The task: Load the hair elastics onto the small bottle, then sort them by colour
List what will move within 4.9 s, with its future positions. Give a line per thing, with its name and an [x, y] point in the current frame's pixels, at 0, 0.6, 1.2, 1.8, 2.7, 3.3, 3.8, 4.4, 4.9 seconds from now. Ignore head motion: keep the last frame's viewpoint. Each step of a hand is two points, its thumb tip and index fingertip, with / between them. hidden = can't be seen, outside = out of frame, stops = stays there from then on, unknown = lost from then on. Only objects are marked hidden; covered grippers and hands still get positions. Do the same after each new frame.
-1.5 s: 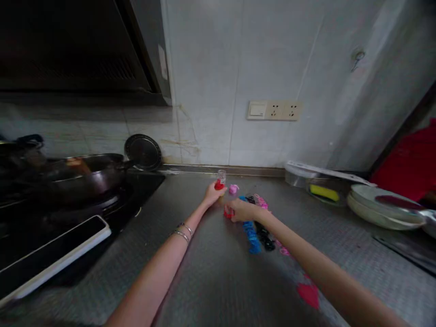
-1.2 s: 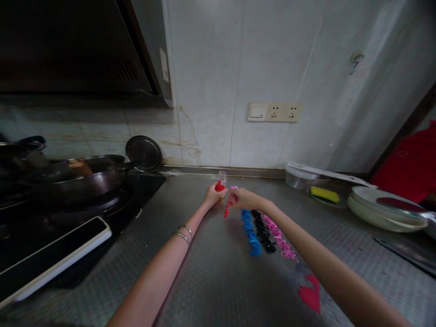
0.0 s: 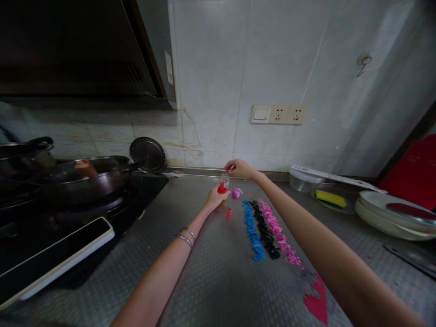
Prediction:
bunch of red hair elastics: [230, 213] [229, 211] [230, 212] [232, 177] [229, 182] hidden hidden hidden hidden
small bunch of red hair elastics: hidden hidden [226, 226] [226, 226] [226, 226] [226, 225] [226, 217] [226, 215] [231, 182]
right hand: [230, 173]/[225, 171] [235, 218]/[227, 209] [233, 218]/[230, 219] [234, 181]/[232, 181] [231, 187]/[225, 188] [230, 230]/[223, 228] [231, 218]/[226, 218] [229, 220]/[223, 218] [235, 187]/[230, 185]

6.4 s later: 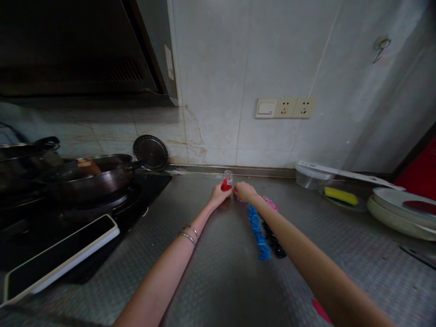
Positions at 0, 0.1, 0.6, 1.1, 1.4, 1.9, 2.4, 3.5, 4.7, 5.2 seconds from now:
small clear bottle: [227, 183] [227, 183] [227, 183] [227, 184] [227, 184] [227, 183] [229, 184] [233, 198] [237, 202] [237, 202]
bunch of blue hair elastics: [265, 253] [265, 253] [265, 253] [265, 253] [265, 253] [265, 253] [265, 253] [265, 253] [265, 248] [262, 239]
left hand: [233, 190]/[231, 186] [233, 190]/[231, 186] [234, 190]/[231, 185] [233, 190]/[231, 186] [234, 191]/[231, 187] [234, 192]/[229, 184] [238, 192]/[231, 184] [240, 211]/[236, 197] [274, 267]/[267, 237] [268, 249]/[260, 238]
right hand: [236, 192]/[236, 194] [235, 192]/[236, 194] [239, 179]/[238, 180] [231, 171]/[229, 171] [247, 182]/[242, 179] [286, 212]/[279, 207] [291, 213]/[282, 206] [287, 215]/[278, 207] stops

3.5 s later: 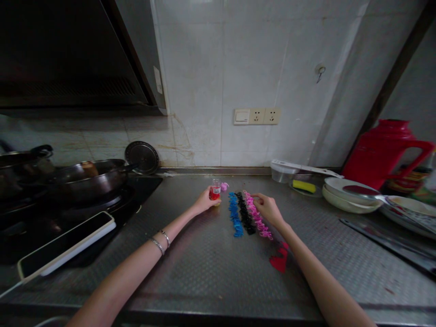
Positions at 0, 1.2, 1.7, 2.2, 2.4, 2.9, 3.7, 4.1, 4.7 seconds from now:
bunch of blue hair elastics: [238, 231] [239, 228] [237, 222] [236, 220] [235, 218] [223, 179] [218, 178] [218, 179] [217, 182]
left hand: [221, 202]/[218, 191] [243, 239]/[240, 219] [241, 228]/[236, 221] [238, 225]/[236, 222] [237, 223]/[236, 221] [223, 183]/[222, 181] [215, 180]/[215, 180] stops

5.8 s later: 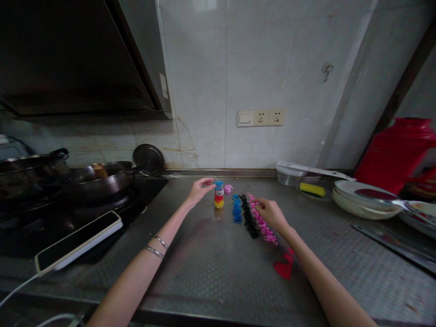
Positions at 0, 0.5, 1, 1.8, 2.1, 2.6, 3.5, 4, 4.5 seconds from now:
left hand: [215, 186]/[215, 181] [216, 182]/[216, 182] [216, 187]/[215, 184] [216, 184]/[215, 184] [216, 181]/[215, 182] [226, 198]/[221, 186] [223, 202]/[222, 195] stops
right hand: [256, 205]/[252, 203] [256, 206]/[251, 204] [256, 206]/[251, 204] [256, 207]/[251, 204] [256, 206]/[251, 204] [238, 191]/[233, 185] [238, 191]/[235, 188] [238, 219]/[234, 212] [240, 226]/[235, 218]

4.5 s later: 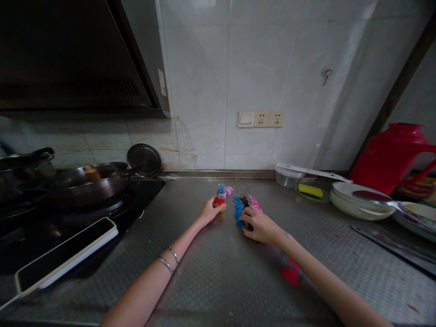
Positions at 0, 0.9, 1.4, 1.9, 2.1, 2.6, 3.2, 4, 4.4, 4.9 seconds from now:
bunch of blue hair elastics: [240, 221] [241, 219] [241, 218] [240, 218] [240, 218] [241, 219] [240, 217] [240, 213] [239, 212] [239, 209]
right hand: [245, 231]/[238, 222] [245, 225]/[238, 214] [249, 221]/[244, 221] [245, 217]/[244, 218] [244, 219]/[244, 219] [244, 226]/[236, 216] [244, 224]/[236, 213] [241, 218]/[241, 211] [239, 215]/[240, 214] [240, 212]/[238, 210]

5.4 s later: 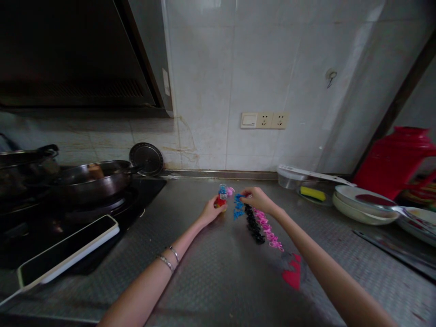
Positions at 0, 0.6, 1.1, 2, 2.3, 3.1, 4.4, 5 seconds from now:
small clear bottle: [222, 198] [223, 199] [223, 199] [222, 199] [223, 199] [216, 192] [208, 191] [213, 194]
bunch of blue hair elastics: [239, 197] [226, 183] [224, 185] [223, 188] [223, 191] [215, 185] [207, 183] [213, 187]
single blue hair elastic: hidden hidden hidden hidden hidden hidden [213, 208] [227, 194]
left hand: [227, 206]/[225, 198] [227, 206]/[226, 198] [226, 206]/[225, 198] [226, 206]/[226, 198] [226, 206]/[226, 199] [221, 198]/[219, 192] [212, 195]/[210, 191] [217, 200]/[215, 194]
right hand: [241, 198]/[240, 199] [229, 184]/[227, 184] [228, 185]/[222, 187] [223, 183]/[225, 189] [221, 182]/[226, 190] [233, 178]/[232, 183] [215, 212]/[211, 206] [228, 196]/[225, 193]

